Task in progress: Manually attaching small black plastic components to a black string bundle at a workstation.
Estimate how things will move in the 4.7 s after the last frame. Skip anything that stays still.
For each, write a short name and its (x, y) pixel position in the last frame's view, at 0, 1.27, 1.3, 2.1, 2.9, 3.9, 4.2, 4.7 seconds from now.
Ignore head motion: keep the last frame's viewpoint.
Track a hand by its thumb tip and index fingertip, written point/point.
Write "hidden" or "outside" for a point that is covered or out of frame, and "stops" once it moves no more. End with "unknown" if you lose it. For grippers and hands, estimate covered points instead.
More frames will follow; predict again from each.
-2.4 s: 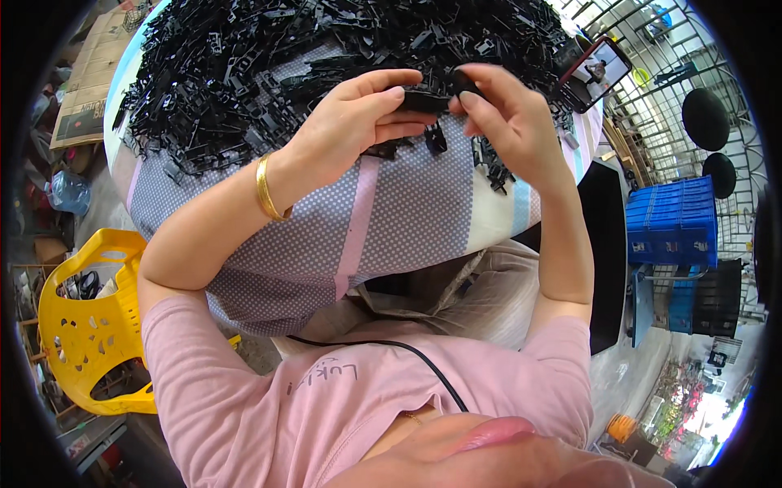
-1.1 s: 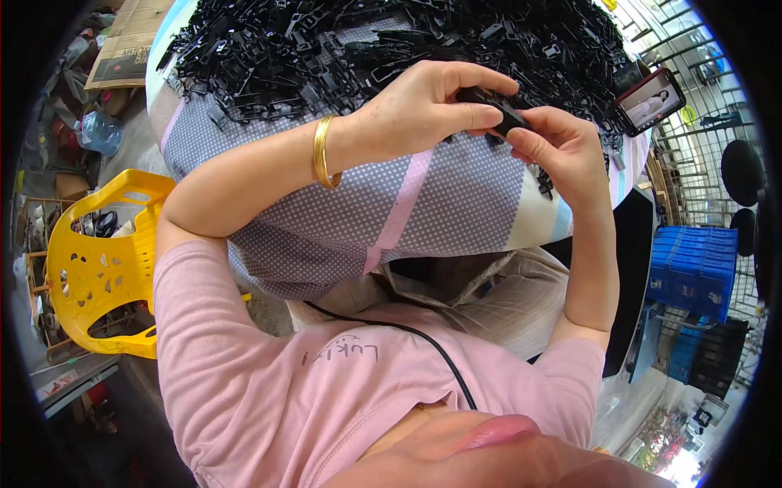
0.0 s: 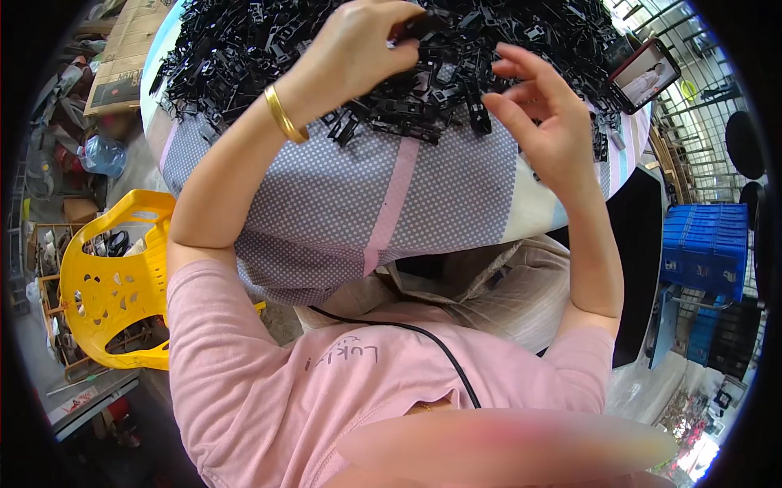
black plastic clip: (422, 26) (473, 81) (470, 78) (451, 68) hidden (464, 71) (473, 94) (455, 90)
small black plastic insert: hidden hidden hidden (484, 91) hidden (498, 70) hidden hidden
left hand: (411, 44)/(413, 24) (460, 115)/(496, 48) (460, 115)/(494, 47) (457, 90)/(455, 67) (453, 70)/(477, 68) (440, 60)/(464, 54) (458, 86)/(478, 76) (466, 99)/(472, 71)
right hand: (493, 97)/(498, 54) (490, 102)/(495, 64) (491, 99)/(494, 62) (501, 106)/(499, 87) (483, 111)/(474, 82) (515, 73)/(496, 49) (497, 97)/(494, 80) (488, 102)/(479, 85)

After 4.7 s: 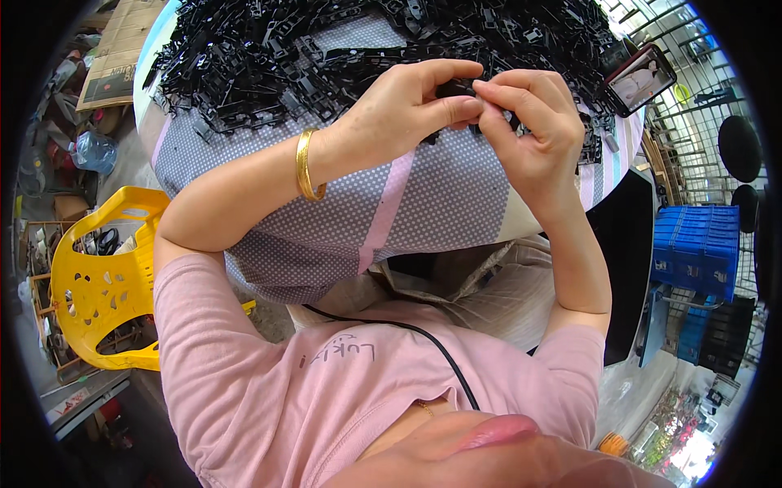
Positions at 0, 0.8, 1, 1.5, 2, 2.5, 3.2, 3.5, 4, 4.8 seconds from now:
black plastic clip: (458, 90) (512, 178) hidden hidden hidden hidden hidden hidden hidden hidden
black plastic clip: hidden hidden (475, 98) (482, 53) (472, 64) (463, 73) (459, 22) (447, 21) (429, 21) (470, 63)
left hand: (470, 100)/(475, 72) (489, 186)/(529, 159) (456, 267)/(499, 261) (465, 72)/(481, 56) (430, 26)/(450, 8) (451, 91)/(463, 62) (434, 15)/outside outside (408, 12)/(424, 8) (441, 50)/(460, 44)
right hand: (491, 103)/(483, 87) (531, 90)/(508, 81) (468, 118)/(478, 72) (494, 69)/(498, 37) (479, 92)/(473, 76) (506, 77)/(502, 74) (481, 61)/(486, 70) (452, 72)/(447, 56) (509, 48)/(504, 41) (505, 80)/(488, 70)

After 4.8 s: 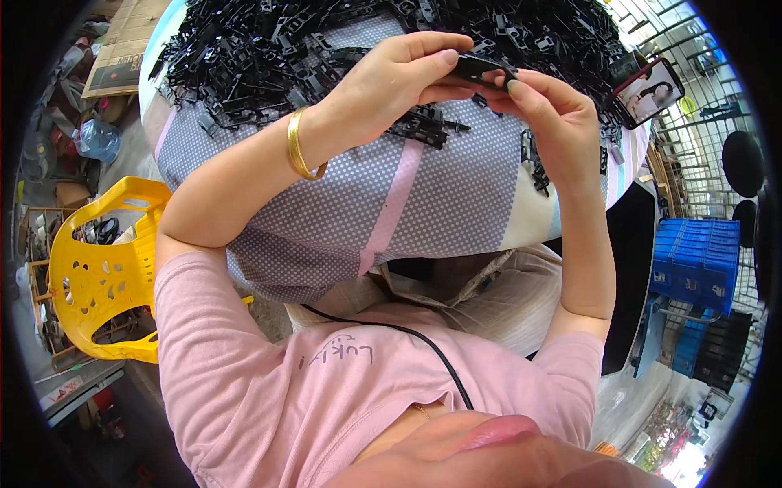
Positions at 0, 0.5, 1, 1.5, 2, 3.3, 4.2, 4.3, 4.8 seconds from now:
black plastic clip: (479, 68) (476, 81) (508, 251) hidden hidden hidden hidden hidden hidden
black plastic clip: hidden hidden hidden (437, 28) (466, 78) (418, 19) (438, 39) (438, 38) (463, 79)
curved black plastic piece: hidden hidden hidden hidden hidden hidden (516, 43) (529, 38) (477, 59)
left hand: (450, 54)/(469, 48) (470, 76)/(484, 49) (418, 49)/(426, 20) (424, 29)/(427, 8) (456, 53)/(470, 67) (435, 20)/(438, 10) (432, 35)/(437, 24) (435, 34)/(440, 22) (462, 76)/(469, 62)
right hand: (514, 86)/(497, 76) (499, 103)/(492, 70) (533, 252)/(518, 231) (502, 116)/(505, 105) (505, 99)/(491, 91) (496, 76)/(490, 64) (519, 53)/(524, 26) (533, 48)/(535, 28) (491, 84)/(485, 47)

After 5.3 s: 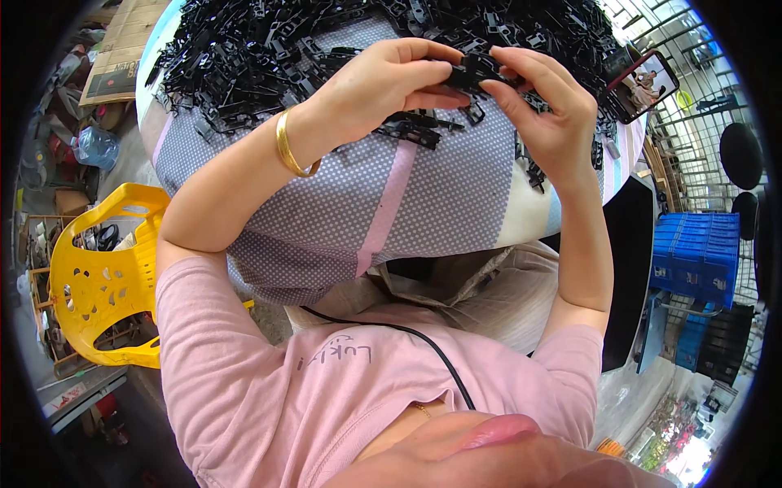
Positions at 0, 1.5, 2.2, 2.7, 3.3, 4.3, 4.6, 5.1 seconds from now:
black plastic clip: (464, 78) (484, 266) hidden hidden hidden hidden hidden hidden
black plastic clip: hidden (404, 109) (439, 123) (430, 56) (464, 76) (456, 64) (444, 42) (468, 63)
left hand: (449, 70)/(461, 64) (405, 122)/(432, 88) (423, 125)/(437, 110) (434, 69)/(437, 49) (449, 52)/(451, 78) (442, 41)/(452, 69) (417, 25)/(441, 51) (440, 42)/(462, 71)
right hand: (493, 83)/(494, 51) (500, 271)/(483, 253) (473, 117)/(470, 100) (514, 81)/(514, 82) (487, 83)/(493, 84) (457, 21)/(459, 6) (485, 22)/(485, 25) (499, 67)/(492, 68)

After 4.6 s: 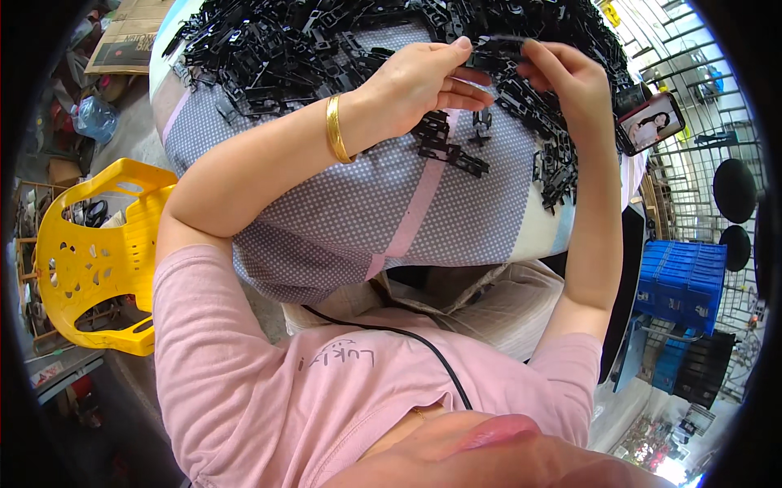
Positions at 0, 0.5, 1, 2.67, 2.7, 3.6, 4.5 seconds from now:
black plastic clip: (486, 62) (509, 87) (497, 85) hidden hidden hidden hidden
black plastic clip: hidden hidden hidden (473, 101) (472, 100) (468, 70) (509, 114)
left hand: (465, 41)/(480, 69) (488, 63)/(499, 93) (502, 91)/(495, 98) (457, 93)/(477, 74) (456, 95)/(474, 75) (467, 44)/(476, 61) (493, 104)/(501, 100)
right hand: (526, 50)/(523, 51) (536, 95)/(527, 94) (524, 106)/(515, 102) (520, 144)/(519, 144) (528, 135)/(525, 137) (519, 176)/(524, 152) (527, 135)/(536, 111)

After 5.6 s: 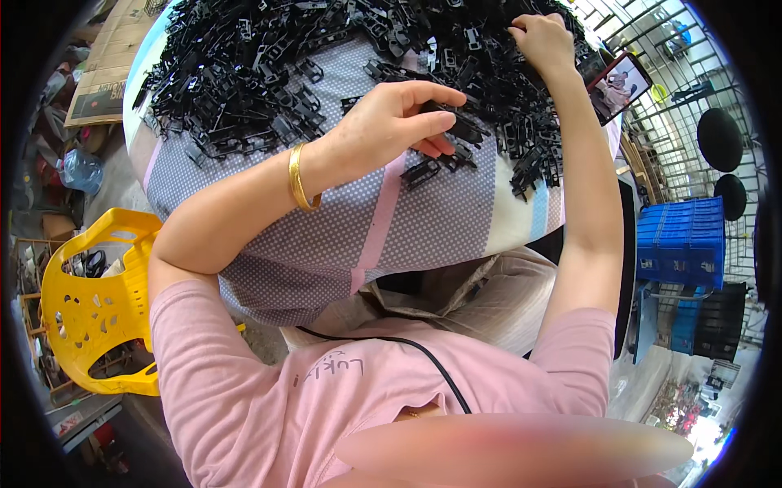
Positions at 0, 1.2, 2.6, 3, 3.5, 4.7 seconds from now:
black plastic clip: (455, 122) (438, 107) hidden hidden hidden hidden
black plastic clip: hidden hidden (419, 100) (415, 94) (430, 95) (449, 105)
small black plastic insert: hidden hidden (449, 147) (465, 148) (471, 119) hidden
left hand: (452, 119)/(460, 104) (447, 119)/(447, 92) (409, 106)/(408, 87) (411, 93)/(403, 81) (433, 112)/(432, 87) (441, 104)/(448, 88)
right hand: (512, 30)/(516, 22) (457, 106)/(456, 91) (458, 151)/(451, 135) (474, 149)/(473, 135) (487, 128)/(483, 118) (468, 126)/(474, 117)

